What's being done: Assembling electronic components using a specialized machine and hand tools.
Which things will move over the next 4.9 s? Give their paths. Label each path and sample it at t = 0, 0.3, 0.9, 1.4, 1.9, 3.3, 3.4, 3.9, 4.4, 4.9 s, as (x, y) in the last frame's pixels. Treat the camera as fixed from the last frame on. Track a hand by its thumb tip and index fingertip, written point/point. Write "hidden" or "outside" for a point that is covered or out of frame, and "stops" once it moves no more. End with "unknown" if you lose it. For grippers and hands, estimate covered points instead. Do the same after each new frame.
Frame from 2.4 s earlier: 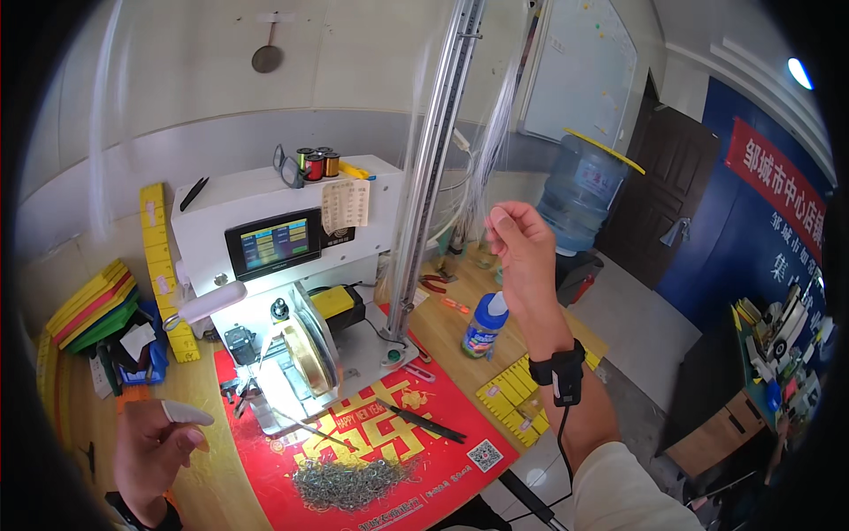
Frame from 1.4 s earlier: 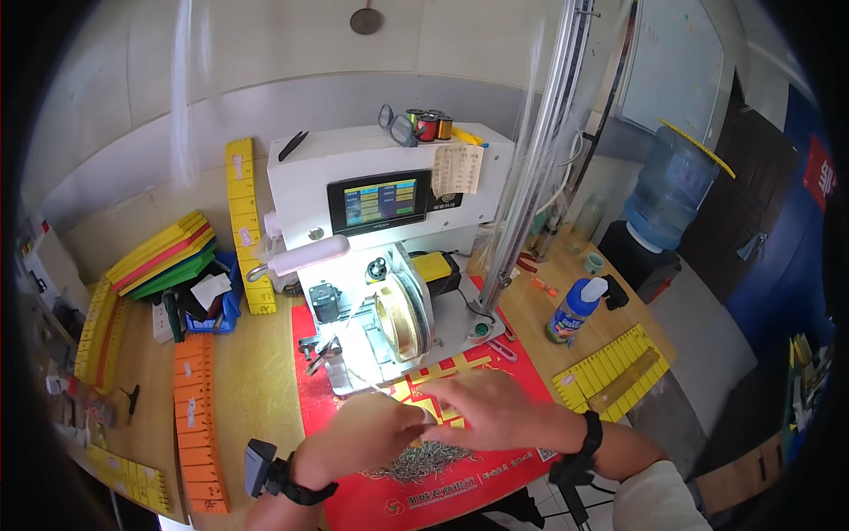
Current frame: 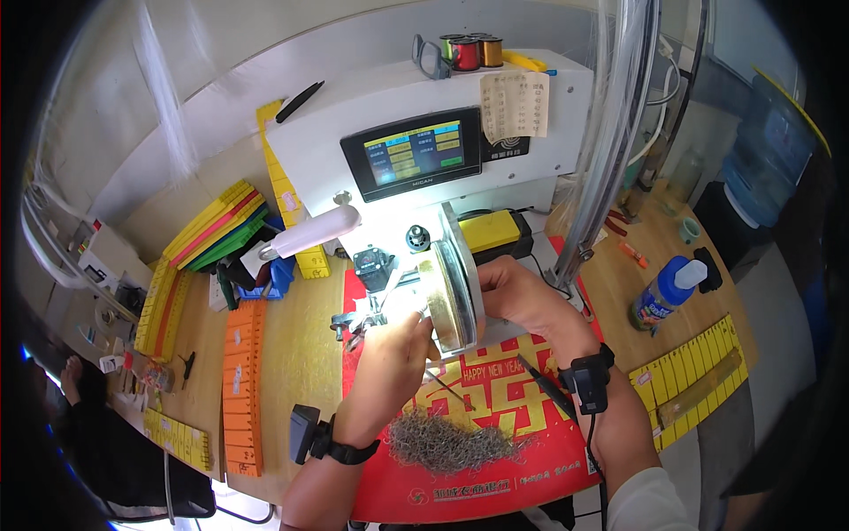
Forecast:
small yellow-handled tool: hidden (387, 355) (358, 361) (344, 359) (340, 360) (366, 284) (369, 278) (369, 366) (372, 262) hidden
left hand: (431, 327)/(424, 336) (388, 329)/(387, 337) (349, 332)/(357, 341) (337, 330)/(344, 337) (330, 331)/(339, 335) (345, 288)/(351, 277) (363, 294)/(372, 287) (366, 386)/(361, 387) (374, 304)/(381, 287) (380, 359)/(380, 360)
right hand: (458, 306)/(443, 298) (463, 297)/(452, 297) (471, 295)/(456, 288) (495, 281)/(495, 280) (604, 247)/(607, 248) (386, 311)/(381, 308) (384, 307)/(378, 305) (386, 331)/(376, 337) (379, 294)/(373, 291) (467, 396)/(457, 384)

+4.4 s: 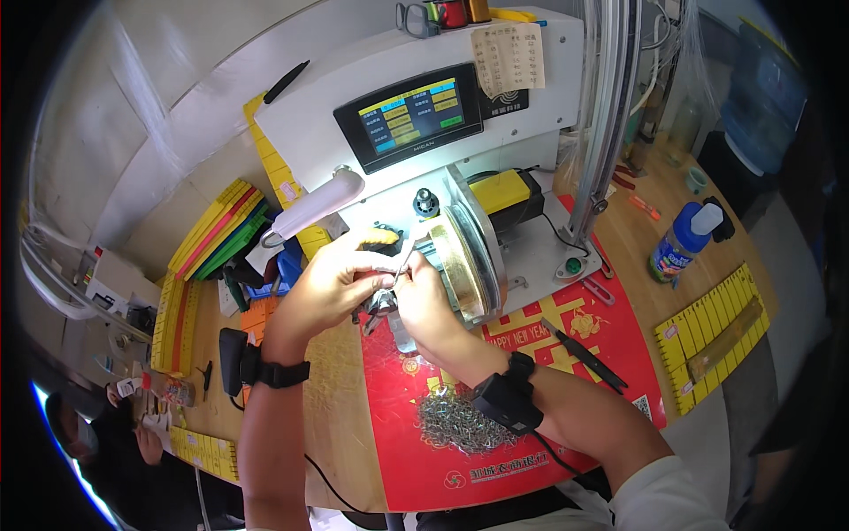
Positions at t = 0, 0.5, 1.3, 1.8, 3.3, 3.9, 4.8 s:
left hand: (388, 280)/(393, 262) (401, 338)/(401, 340) (391, 339)/(392, 338) (392, 338)/(392, 337) (323, 332)/(329, 334) (332, 317)/(325, 302) (379, 294)/(377, 288)
right hand: (392, 272)/(386, 269) (494, 367)/(483, 355) (479, 373)/(466, 360) (484, 377)/(463, 367) (564, 271)/(576, 260) (563, 269)/(571, 260) (570, 267)/(576, 257)

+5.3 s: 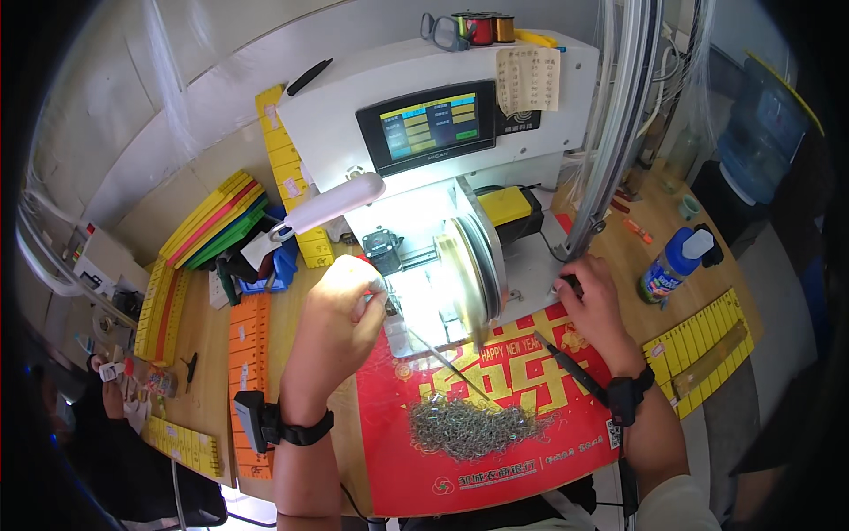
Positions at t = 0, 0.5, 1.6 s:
black scissors-like hand tool: (572, 368) (572, 368) (609, 359)
right hand: (563, 284)/(569, 274) (563, 283)/(569, 273) (623, 368)/(630, 351)

